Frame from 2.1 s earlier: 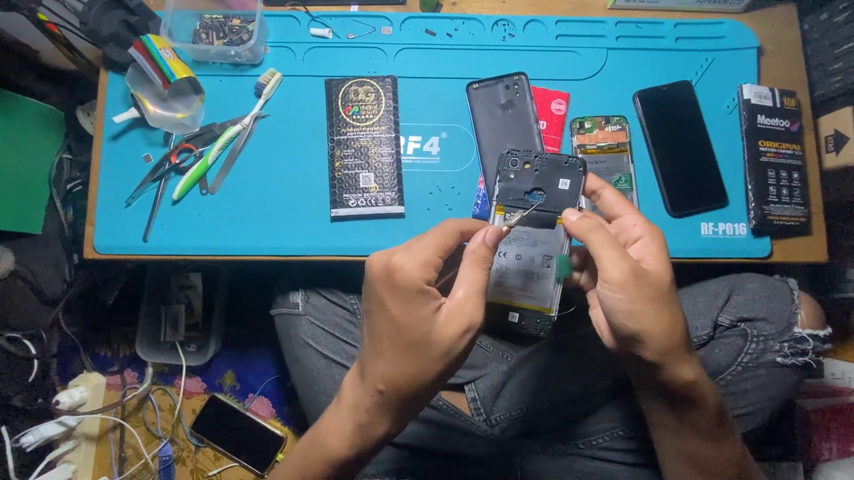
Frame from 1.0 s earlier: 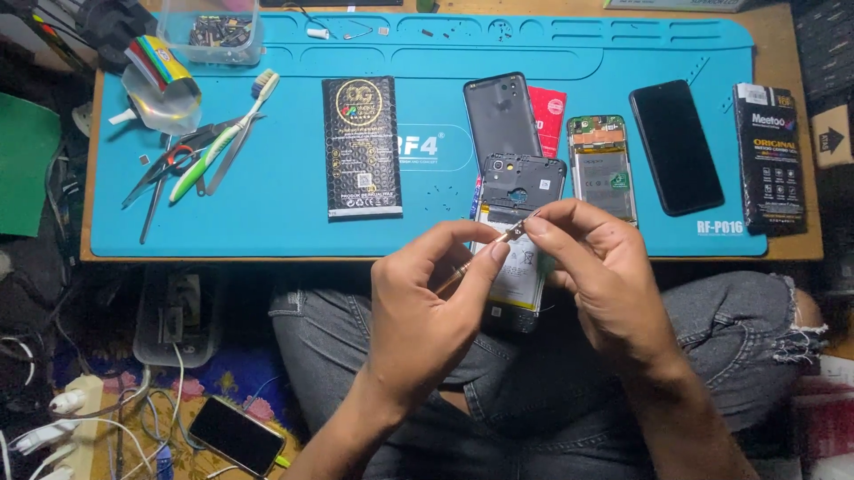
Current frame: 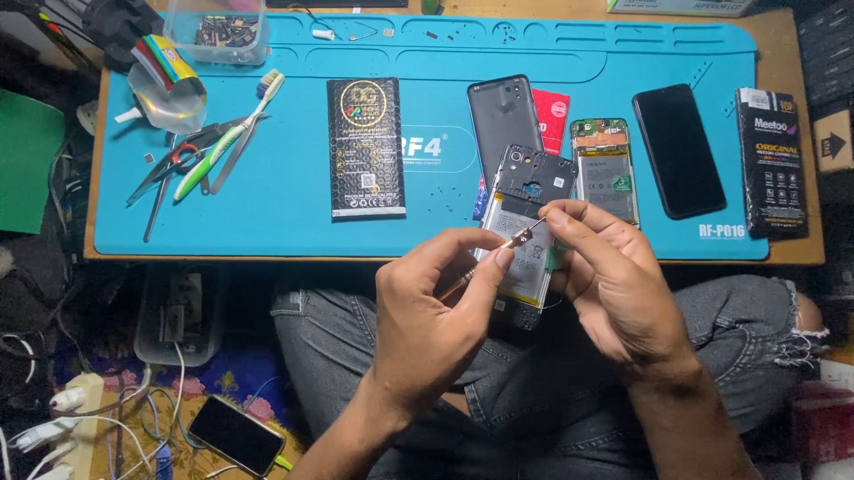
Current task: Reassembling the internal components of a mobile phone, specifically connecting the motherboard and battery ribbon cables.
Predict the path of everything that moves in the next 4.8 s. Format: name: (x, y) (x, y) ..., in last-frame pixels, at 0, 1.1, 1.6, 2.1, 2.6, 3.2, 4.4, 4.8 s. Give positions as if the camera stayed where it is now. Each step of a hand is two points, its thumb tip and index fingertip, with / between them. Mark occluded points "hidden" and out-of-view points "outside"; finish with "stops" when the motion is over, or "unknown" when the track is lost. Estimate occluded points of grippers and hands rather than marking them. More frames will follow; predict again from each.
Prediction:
opened phone with exposed battery: (526, 237) (531, 233) (541, 223) (538, 221) (538, 219) (536, 220) (523, 225) (522, 226)
thin precision screwdriver: (491, 260) (494, 257) (491, 242) (489, 241) (496, 231) (489, 235) (494, 242) (495, 242)
left hand: (507, 252)/(507, 258) (507, 253)/(509, 253) (496, 242)/(499, 231) (498, 244)/(495, 224) (496, 236)/(505, 215) (513, 236)/(490, 189) (507, 242)/(502, 230) (506, 242)/(502, 230)
right hand: (556, 218)/(549, 210) (559, 219)/(552, 214) (543, 226)/(585, 143) (538, 231)/(568, 153) (539, 231)/(564, 153) (538, 229)/(562, 154) (532, 225)/(534, 225) (543, 223)/(537, 224)

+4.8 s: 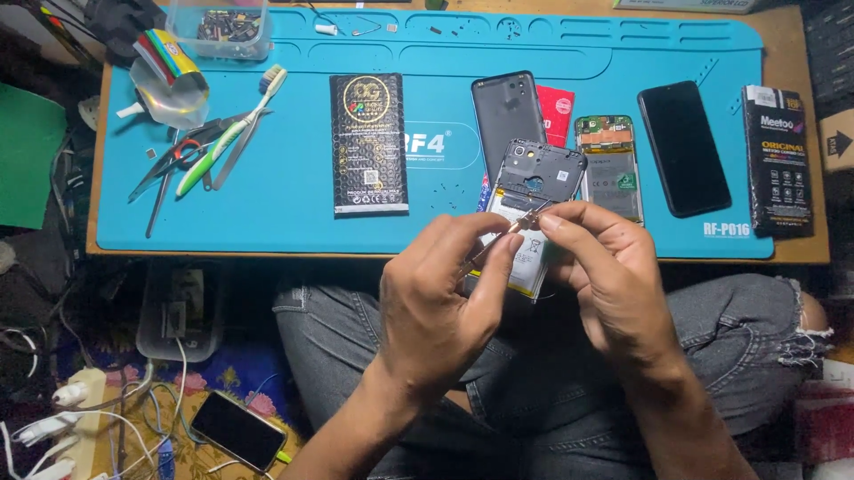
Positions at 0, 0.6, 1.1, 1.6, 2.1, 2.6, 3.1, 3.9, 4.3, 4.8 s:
opened phone with exposed battery: (526, 224) (529, 223) (531, 225) (532, 225) (539, 216) (541, 226) (537, 223) (540, 296) (560, 428) (507, 405)
thin precision screwdriver: (499, 240) (501, 250) (501, 251) (502, 250) (503, 250) (479, 222) (478, 213) (457, 293) (465, 409) (416, 395)
left hand: (510, 240)/(506, 228) (513, 246)/(508, 242) (512, 248)/(509, 242) (513, 246)/(511, 243) (512, 243)/(512, 252) (481, 222)/(490, 206) (482, 211)/(489, 197) (468, 292)/(470, 271) (474, 417)/(476, 405) (432, 419)/(431, 365)
right hand: (547, 221)/(541, 222) (559, 214)/(556, 213) (568, 209)/(553, 205) (565, 213)/(550, 207) (562, 214)/(549, 209) (542, 237)/(577, 149) (540, 237)/(558, 160) (538, 320)/(554, 224) (558, 445)/(590, 344) (510, 428)/(527, 327)

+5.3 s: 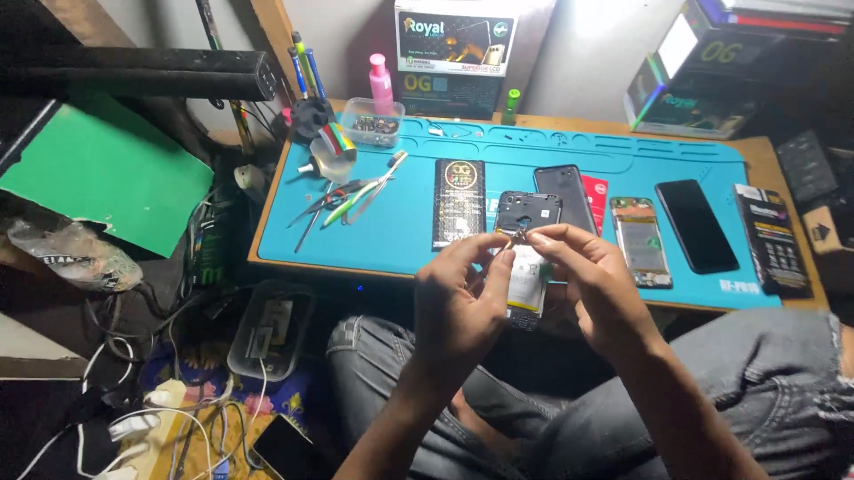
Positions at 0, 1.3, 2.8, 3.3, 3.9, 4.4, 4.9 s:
opened phone with exposed battery: (524, 257) (617, 225) (620, 224) (625, 222) (626, 222) (630, 222) (606, 251)
thin precision screwdriver: (499, 255) (636, 229) (638, 214) (636, 210) (630, 209) (634, 208) (602, 206)
left hand: (509, 251)/(511, 240) (648, 231)/(644, 222) (646, 218)/(646, 208) (648, 208)/(649, 200) (640, 213)/(631, 172) (651, 207)/(634, 171) (607, 200)/(606, 203)
right hand: (535, 237)/(525, 239) (636, 218)/(620, 214) (633, 225)/(636, 177) (633, 230)/(639, 181) (637, 230)/(637, 182) (640, 230)/(638, 183) (617, 248)/(610, 195)

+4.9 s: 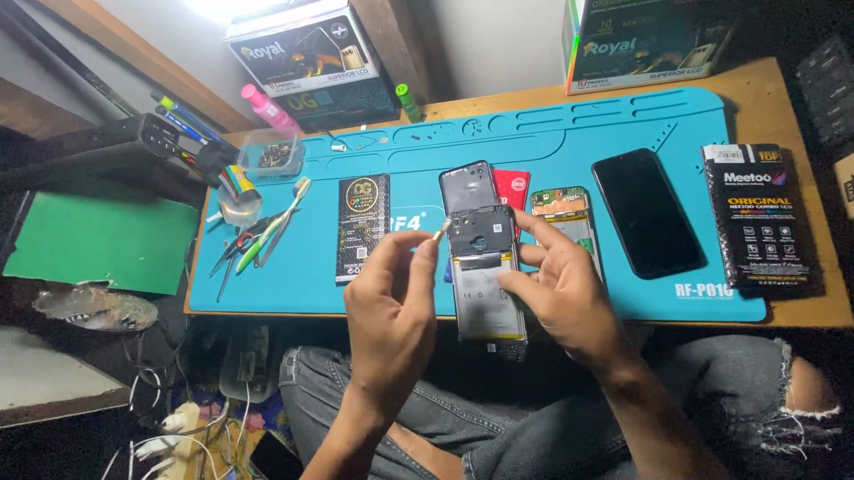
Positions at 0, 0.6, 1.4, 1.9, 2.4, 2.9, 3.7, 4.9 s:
opened phone with exposed battery: (487, 280) (464, 329) (480, 294) (485, 286) (484, 324) (483, 324) (486, 296) (485, 280)
thin precision screwdriver: (430, 248) (396, 265) (400, 258) (414, 262) (424, 247) (421, 245) (402, 249) (450, 292)
left hand: (429, 243)/(442, 240) (428, 264)/(428, 284) (403, 267)/(400, 239) (412, 264)/(422, 252) (445, 258)/(434, 275) (444, 257)/(442, 272) (400, 252)/(414, 237) (458, 294)/(456, 276)
right hand: (496, 277)/(493, 207) (462, 311)/(448, 257) (485, 285)/(483, 232) (489, 282)/(485, 226) (485, 303)/(471, 248) (483, 304)/(469, 252) (491, 278)/(492, 230) (495, 264)/(490, 266)

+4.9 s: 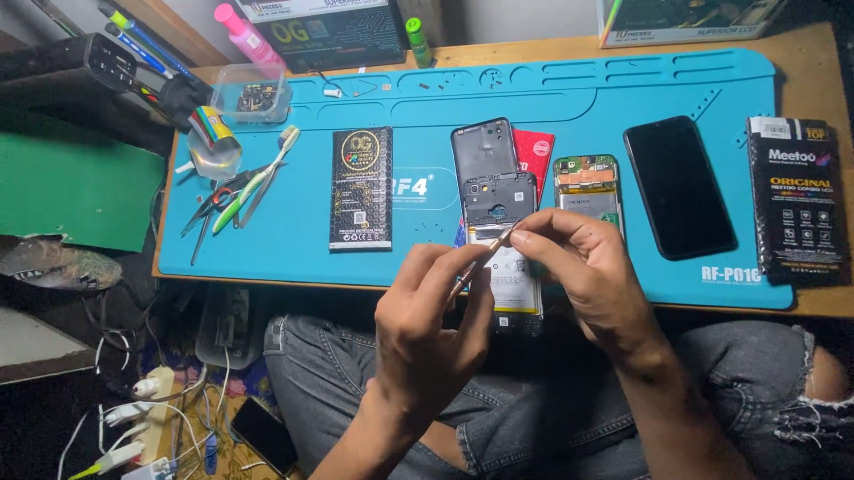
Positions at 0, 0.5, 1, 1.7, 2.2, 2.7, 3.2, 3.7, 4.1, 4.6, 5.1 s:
thin precision screwdriver: (475, 268) (465, 272) (461, 277) (462, 275) (463, 275) (459, 275) (441, 266) (413, 257) (402, 252) (410, 244) (411, 237)
left hand: (482, 271)/(484, 251) (471, 273)/(474, 256) (471, 271)/(474, 263) (472, 274)/(477, 263) (474, 274)/(477, 262) (470, 273)/(474, 263) (447, 264)/(452, 254) (420, 253)/(425, 243) (409, 245)/(415, 235) (418, 243)/(403, 211) (414, 231)/(424, 239)
right hand: (517, 236)/(509, 238) (514, 241)/(506, 239) (529, 230)/(516, 226) (529, 226)/(513, 229) (530, 223)/(513, 229) (523, 226)/(507, 231) (509, 235)/(560, 135) (509, 243)/(517, 179) (504, 252)/(513, 178) (498, 256)/(496, 187) (498, 259)/(495, 190)

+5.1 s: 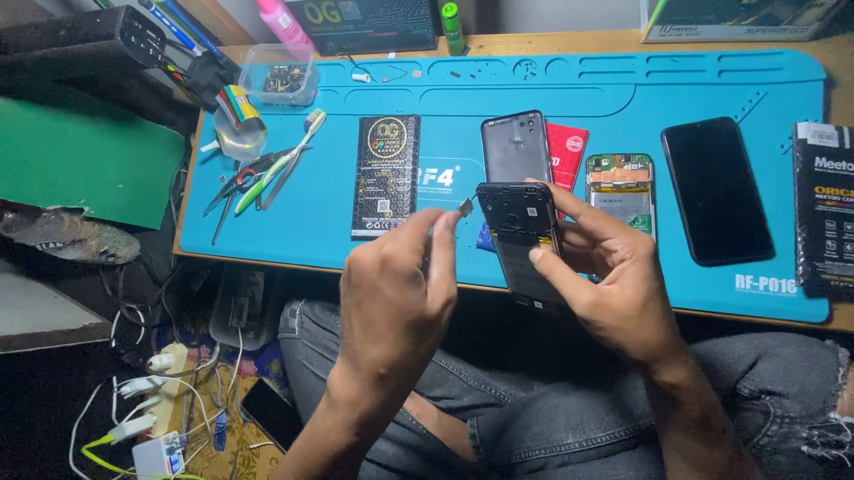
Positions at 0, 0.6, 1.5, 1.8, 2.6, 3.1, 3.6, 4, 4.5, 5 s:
thin precision screwdriver: (444, 227) (444, 231) (447, 248) (472, 260) (492, 278) (493, 277) (491, 277) (493, 275) (458, 255) (445, 255)
left hand: (449, 221)/(456, 230) (454, 230)/(456, 213) (451, 243)/(466, 256) (479, 256)/(490, 263) (501, 277)/(507, 285) (502, 278)/(508, 283) (500, 276)/(505, 282) (504, 276)/(507, 277) (464, 256)/(471, 250) (452, 253)/(459, 248)
right hand: (530, 255)/(532, 183) (530, 256)/(530, 187) (529, 244)/(556, 150) (516, 252)/(510, 241) (548, 234)/(537, 229) (544, 233)/(535, 229) (543, 231)/(532, 229) (543, 235)/(533, 231) (532, 242)/(574, 144) (531, 246)/(559, 155)

